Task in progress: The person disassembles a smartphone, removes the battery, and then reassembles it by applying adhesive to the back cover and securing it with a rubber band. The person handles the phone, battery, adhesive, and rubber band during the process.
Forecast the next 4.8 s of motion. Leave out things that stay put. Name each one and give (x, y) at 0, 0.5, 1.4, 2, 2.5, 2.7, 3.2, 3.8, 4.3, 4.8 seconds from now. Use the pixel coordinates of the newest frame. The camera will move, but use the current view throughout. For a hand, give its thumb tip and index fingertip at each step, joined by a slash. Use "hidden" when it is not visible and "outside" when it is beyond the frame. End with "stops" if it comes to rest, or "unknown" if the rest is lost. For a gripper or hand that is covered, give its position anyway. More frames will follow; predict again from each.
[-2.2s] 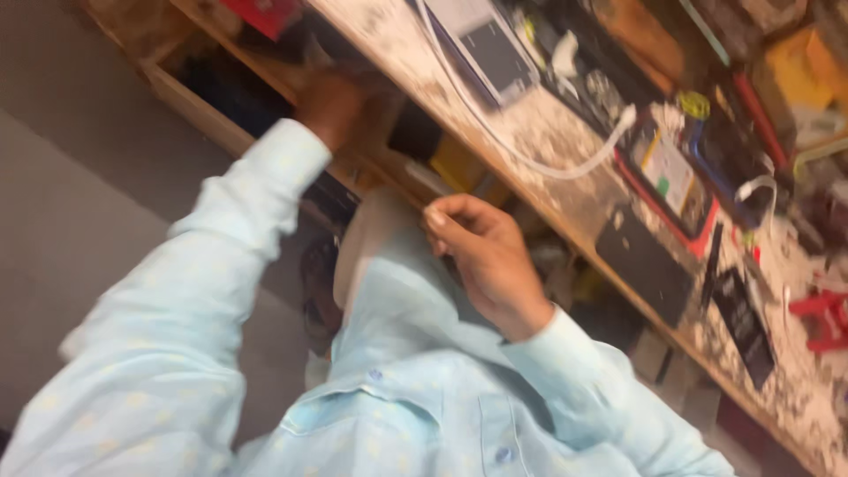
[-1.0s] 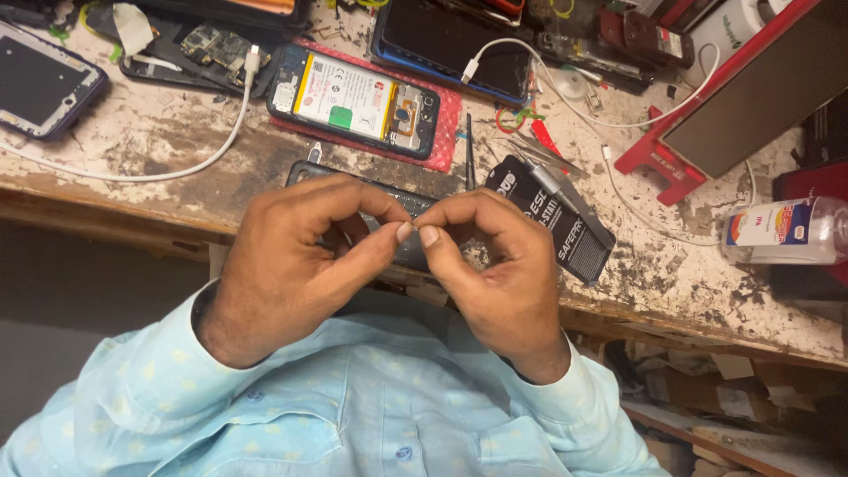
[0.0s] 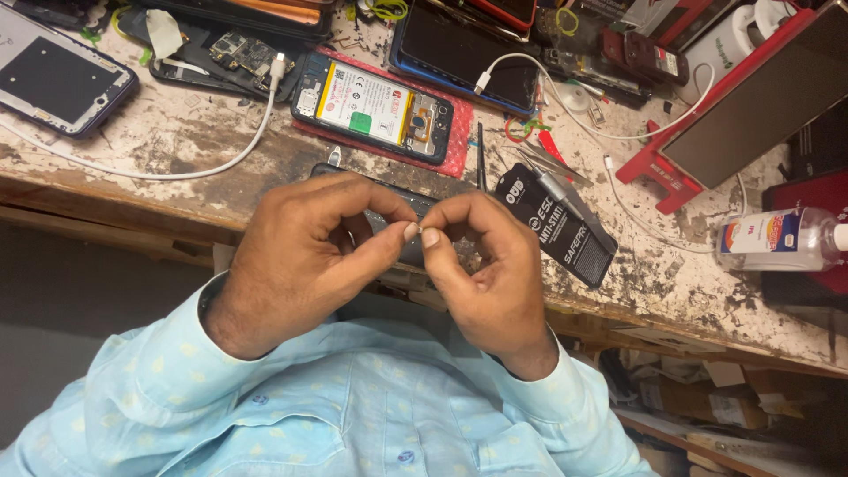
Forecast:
smartphone with exposed battery: (372, 109) (372, 109) (372, 109) (372, 109) (372, 109) (372, 109) (372, 109) (372, 109) (375, 108) (391, 138)
tiny silver button piece: (419, 228) (426, 219) (417, 223) (399, 204) (433, 221) (432, 219) (438, 225) (463, 219) hidden hidden
left hand: (401, 235)/(404, 220) (409, 233)/(414, 212) (408, 232)/(410, 211) (391, 214)/(390, 204) (420, 231)/(421, 220) (419, 231)/(418, 214) (427, 234)/(424, 219) (414, 184)/(420, 164) (364, 141)/(368, 75) (382, 143)/(376, 109)
right hand: (431, 232)/(430, 230) (434, 221)/(443, 218) (424, 224)/(434, 220) (517, 191)/(527, 190) (440, 243)/(446, 210) (435, 242)/(449, 220) (442, 233)/(450, 226) (469, 224)/(472, 219) (485, 230)/(490, 222) (500, 155)/(507, 149)

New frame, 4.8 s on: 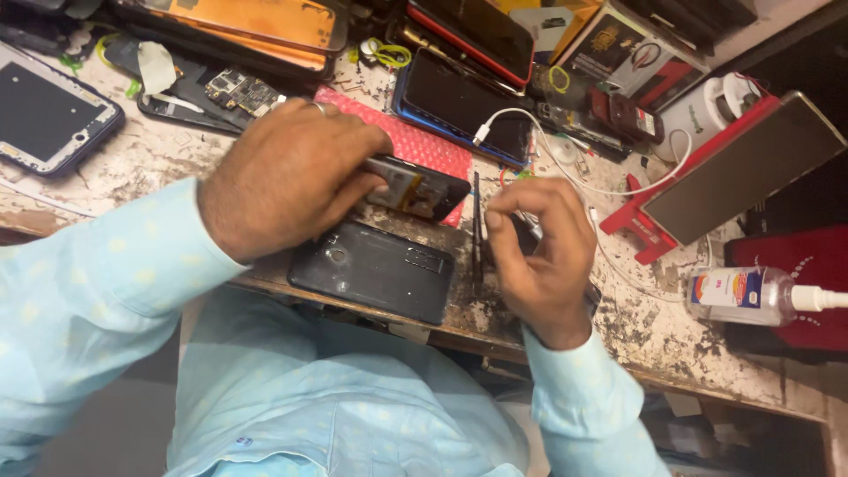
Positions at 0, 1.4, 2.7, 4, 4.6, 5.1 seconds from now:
left hand: (377, 187)/(373, 153) (377, 208)/(412, 183) (377, 208)/(414, 184) (374, 211)/(418, 189) (374, 208)/(415, 187) (375, 208)/(408, 184)
right hand: (496, 209)/(503, 205) (443, 192)/(444, 181) (440, 189)/(445, 184) (445, 202)/(451, 182) (432, 191)/(436, 186) (433, 187)/(433, 174)

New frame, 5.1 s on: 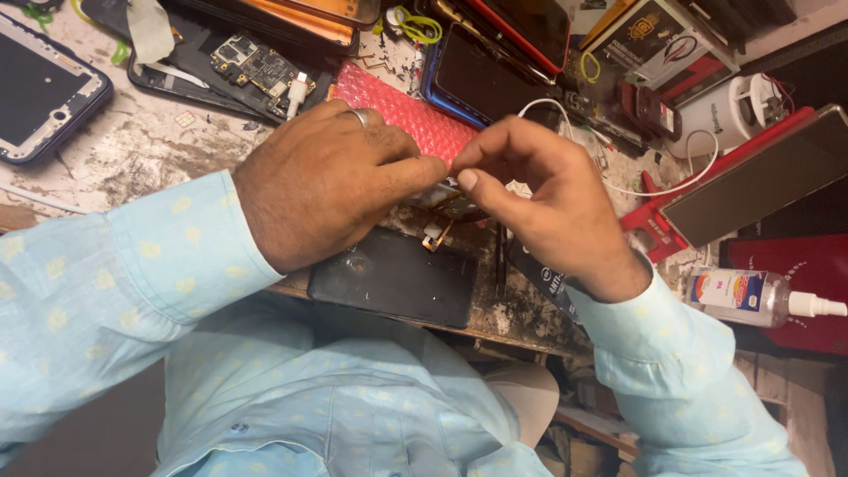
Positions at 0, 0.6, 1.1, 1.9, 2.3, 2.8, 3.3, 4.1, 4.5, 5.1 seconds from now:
smartphone with exposed battery: (408, 188) (408, 179) (402, 167) (521, 248) (525, 252) (521, 249) (525, 228) (515, 208) (517, 208) (513, 200)
tiny silver button piece: hidden (446, 177) (454, 161) (508, 249) (547, 314) (546, 312) (533, 264) (525, 248) (521, 239) (515, 224)
left hand: (394, 197)/(434, 174) (410, 194)/(419, 165) (413, 178)/(429, 123) (502, 327)/(531, 337) (508, 335)/(535, 347) (500, 329)/(533, 339) (461, 291)/(520, 277) (461, 254)/(528, 238) (461, 246)/(524, 240) (466, 239)/(509, 219)
right hand: (460, 178)/(460, 163) (464, 198)/(466, 177) (473, 172)/(482, 140) (520, 311)/(641, 178) (525, 320)/(650, 176) (524, 340)/(646, 172) (544, 298)/(625, 137) (542, 241)/(611, 126) (541, 245)/(615, 119) (490, 256)/(615, 119)

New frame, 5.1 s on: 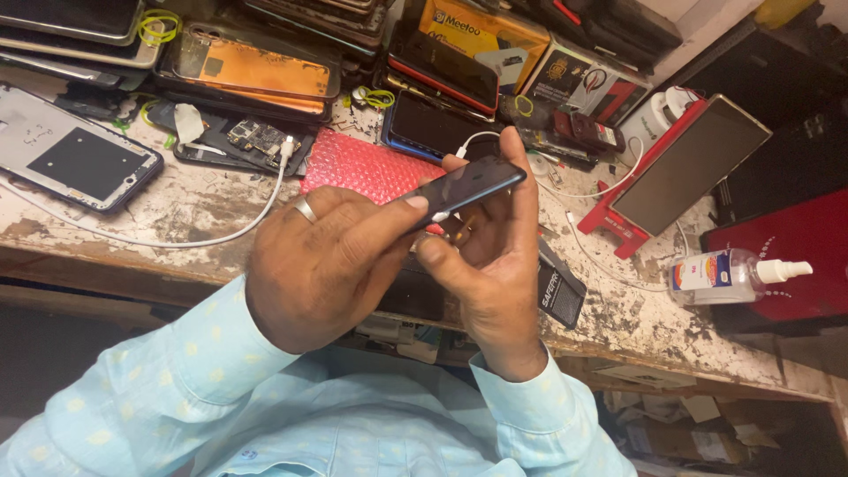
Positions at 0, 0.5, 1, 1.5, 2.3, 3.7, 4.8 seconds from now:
smartphone with exposed battery: (435, 199) (437, 193) (347, 202) (278, 239) (292, 219) (292, 211) (316, 220)
left hand: (409, 235)/(415, 201) (399, 233)/(427, 198) (307, 212)/(320, 179) (271, 263)/(285, 226) (288, 221)/(296, 192) (291, 230)/(293, 199) (320, 248)/(310, 205)
right hand: (424, 242)/(511, 135) (441, 213)/(502, 137) (390, 313)/(404, 235) (420, 328)/(414, 304) (569, 152)/(541, 97) (641, 69)/(630, 67) (445, 282)/(443, 266)

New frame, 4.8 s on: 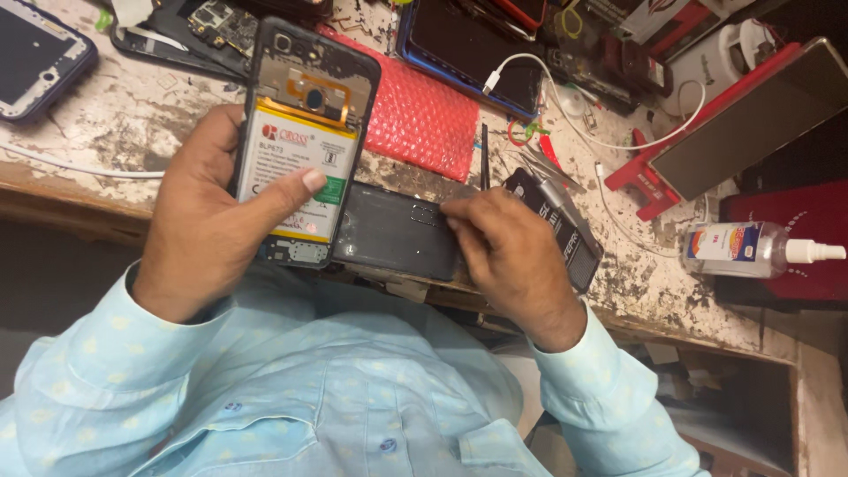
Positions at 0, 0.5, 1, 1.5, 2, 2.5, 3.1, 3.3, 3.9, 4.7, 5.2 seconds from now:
smartphone with exposed battery: (305, 143) (304, 151) (316, 162) (333, 160) (395, 170) (381, 168) (405, 162) (411, 163) (407, 160) (405, 166) (415, 174)
black SIM tray: (427, 212) (423, 213) (419, 215) (416, 216) (421, 184) (403, 191) (425, 190) (432, 187) (429, 184) (431, 190) (504, 193)
red and white SIM card: hidden hidden hidden hidden hidden (464, 193) (463, 183) (445, 179) (434, 177) (430, 187) hidden
left hand: (310, 179)/(298, 122) (312, 181)/(279, 82) (325, 180)/(310, 101) (344, 192)/(345, 136) (403, 203)/(408, 190) (388, 192)/(393, 203) (411, 195)/(409, 198) (417, 196)/(415, 195) (413, 200)/(419, 190) (413, 201)/(416, 190) (416, 208)/(441, 120)
right hand: (452, 228)/(451, 210) (438, 220)/(446, 203) (434, 224)/(443, 209) (436, 225)/(448, 212) (431, 203)/(445, 194) (463, 201)/(451, 183) (470, 187)/(471, 174) (455, 186)/(456, 171) (441, 182)/(437, 170) (441, 190)/(435, 175) (521, 177)/(523, 165)

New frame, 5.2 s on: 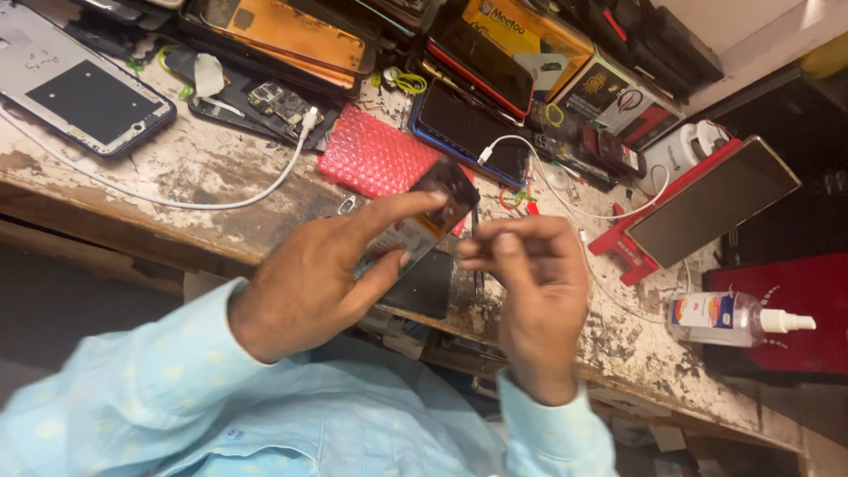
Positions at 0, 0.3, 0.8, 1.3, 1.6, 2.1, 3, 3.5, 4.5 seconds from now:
smartphone with exposed battery: (413, 228) (402, 247) (392, 210) (393, 253) (392, 259) (395, 253) (415, 250) (407, 256) (371, 371)
black SIM tray: (485, 246) (504, 232) (539, 206) (479, 225) (468, 222) (470, 223) (498, 203) (531, 198) (473, 322)
red and white SIM card: hidden hidden hidden (477, 223) (466, 219) hidden hidden (507, 196) hidden
left hand: (413, 257)/(436, 186) (347, 277)/(397, 209) (390, 214)/(416, 184) (390, 258)/(406, 219) (388, 261)/(405, 227) (389, 266)/(397, 221) (418, 266)/(407, 225) (408, 260)/(416, 220) (374, 342)/(432, 327)
right hand: (503, 237)/(505, 228) (512, 252)/(513, 243) (545, 208)/(563, 196) (481, 231)/(498, 221) (472, 227)/(493, 223) (468, 225)/(487, 225) (489, 205)/(528, 204) (518, 201)/(563, 204) (497, 347)/(504, 346)

